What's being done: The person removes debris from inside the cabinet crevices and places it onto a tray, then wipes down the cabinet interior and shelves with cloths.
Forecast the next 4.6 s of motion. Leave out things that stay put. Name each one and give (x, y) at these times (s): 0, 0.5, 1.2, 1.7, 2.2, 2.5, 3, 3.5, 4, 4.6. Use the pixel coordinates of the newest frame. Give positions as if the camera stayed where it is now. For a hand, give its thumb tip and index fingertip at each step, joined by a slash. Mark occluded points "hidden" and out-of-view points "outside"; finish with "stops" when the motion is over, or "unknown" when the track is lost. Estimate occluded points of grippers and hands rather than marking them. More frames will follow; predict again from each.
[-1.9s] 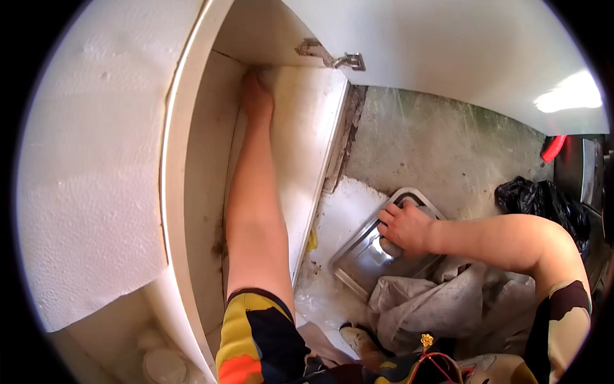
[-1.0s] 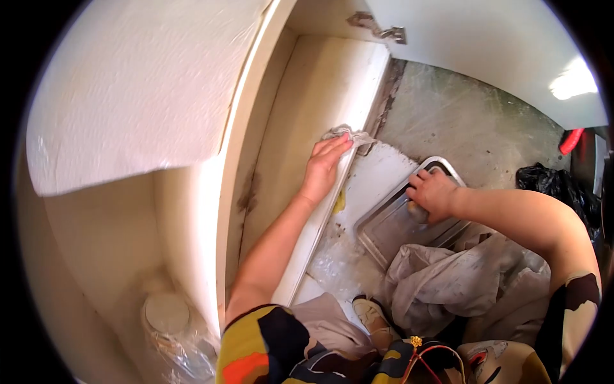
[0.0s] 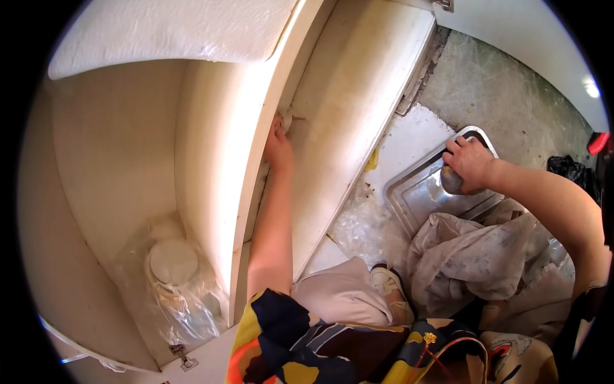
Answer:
small grey wiping rag: (285, 120) (275, 149) (262, 206) (270, 176) (273, 163) (273, 168) (273, 145) (273, 90) (230, 182) (248, 205)
left hand: (283, 130)/(282, 117) (282, 163)/(278, 149) (254, 203)/(252, 199) (272, 177)/(267, 174) (271, 180)/(267, 172) (279, 176)/(268, 167) (277, 159)/(272, 147) (280, 113)/(276, 95) (242, 194)/(234, 182) (253, 215)/(247, 207)

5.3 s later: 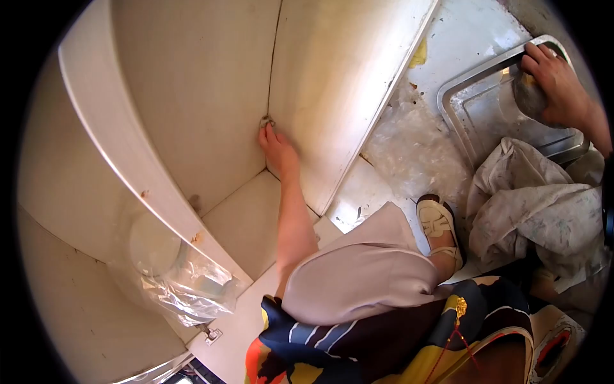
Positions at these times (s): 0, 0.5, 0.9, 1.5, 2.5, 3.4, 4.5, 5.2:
small grey wiping rag: (267, 122) (273, 125) (261, 172) (301, 200) (312, 210) (261, 169) outside (276, 40)
left hand: (277, 131)/(269, 125) (284, 137)/(274, 129) (272, 177)/(269, 173) (299, 208)/(302, 207) (309, 219)/(312, 218) (275, 168)/(271, 164) outside (284, 53)/(265, 36)

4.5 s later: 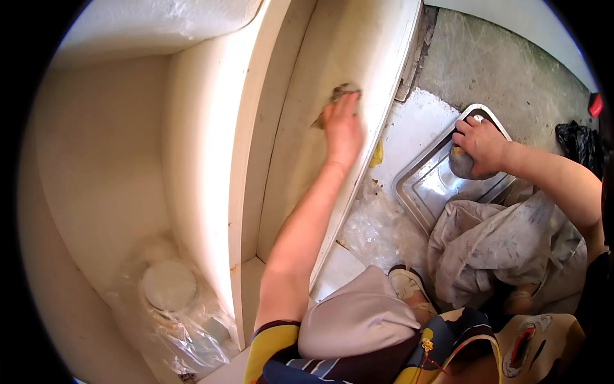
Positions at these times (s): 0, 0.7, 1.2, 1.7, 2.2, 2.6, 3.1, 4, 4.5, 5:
small grey wiping rag: (341, 95) (276, 146) (310, 68) (309, 69) (308, 65) (338, 95) hidden hidden hidden (410, 184)
crumpled yellow cloth: (377, 154) (377, 154) (377, 154) (377, 154) (377, 154) (377, 154) (377, 154) (377, 145) (431, 152) (442, 216)
left hand: (353, 117)/(356, 95) (281, 158)/(268, 142) (309, 81)/(307, 65) (309, 81)/(308, 65) (309, 78)/(308, 63) (331, 103)/(335, 87) (389, 193)/(393, 169) (395, 176)/(392, 145) (420, 208)/(428, 178) (400, 171)/(402, 167)
right hand: (477, 168)/(462, 143) (476, 168)/(464, 145) (477, 164)/(465, 143) (473, 147)/(465, 138) (472, 156)/(462, 139) (483, 164)/(470, 147) (479, 175)/(470, 169) (443, 255)/(437, 249) (444, 176)/(437, 173) (464, 203)/(458, 198)

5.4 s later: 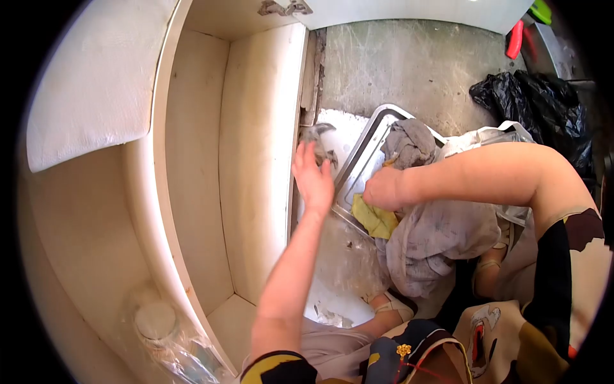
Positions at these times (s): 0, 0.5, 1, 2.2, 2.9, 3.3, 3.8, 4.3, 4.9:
small grey wiping rag: (318, 141) (310, 130) (308, 121) (312, 118) (307, 114) (309, 117) (307, 114) (310, 117) (324, 129)
left hand: (321, 161)/(311, 140) (321, 135)/(303, 128) (318, 130)/(295, 126) (312, 124)/(306, 115) (312, 112)/(303, 110) (323, 135)/(303, 120) (311, 119)/(302, 111) (327, 135)/(312, 118) (327, 144)/(324, 129)
right hand: (386, 200)/(384, 199) (386, 164)/(384, 162) (389, 162)/(388, 160) (381, 165)/(377, 158) stops

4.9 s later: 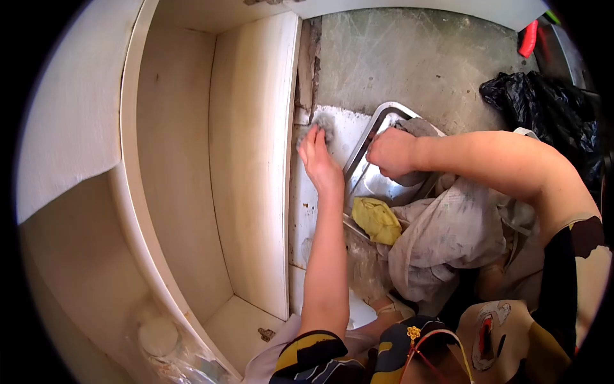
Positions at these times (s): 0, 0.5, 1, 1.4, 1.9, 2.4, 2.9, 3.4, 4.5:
small grey wiping rag: (321, 130) (295, 174) (298, 215) (301, 246) (303, 208) (305, 163) (322, 140) (338, 139) (322, 46)
left hand: (324, 146)/(321, 129) (293, 179)/(286, 175) (294, 245)/(291, 246) (310, 254)/(296, 245) (298, 240)/(283, 232) (301, 165)/(291, 157) (322, 154)/(312, 139) (335, 142)/(330, 133) (306, 114)/(303, 112)
right hand: (386, 168)/(382, 160) (386, 166)/(383, 160) (383, 162)/(383, 160) (384, 161)/(383, 158) (385, 163)/(384, 158) (389, 168)/(386, 161) (392, 168)/(387, 165) (346, 147)/(336, 131) (330, 47)/(330, 43)

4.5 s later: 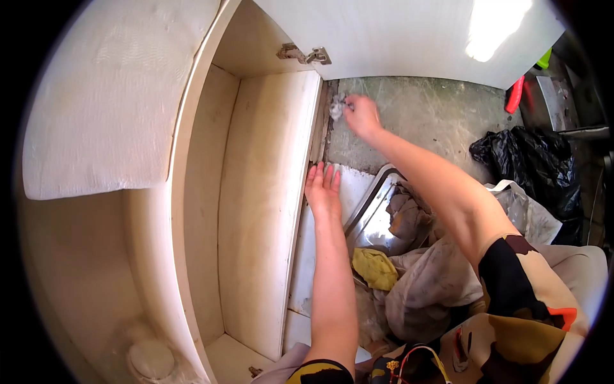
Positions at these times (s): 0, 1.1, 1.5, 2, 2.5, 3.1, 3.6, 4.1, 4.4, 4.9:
small grey wiping rag: (338, 108) (324, 141) (325, 98) (319, 163) (324, 108) (323, 150) (327, 122) (322, 135) (319, 172) (325, 127)
left hand: (318, 170)/(314, 167) (321, 179)/(321, 173) (324, 184)/(324, 177) (317, 188)/(316, 182) (319, 194)/(319, 187) (314, 195)/(313, 190) (320, 195)/(319, 189) (315, 199)/(315, 192) stops
right hand: (345, 109)/(344, 105) (334, 147)/(331, 143) (329, 101)/(323, 96) (328, 163)/(321, 159) (329, 111)/(330, 109) (323, 175)/(320, 174) (333, 115)/(331, 114) (330, 130)/(326, 128) (325, 178)/(323, 177) (330, 130)/(330, 118)

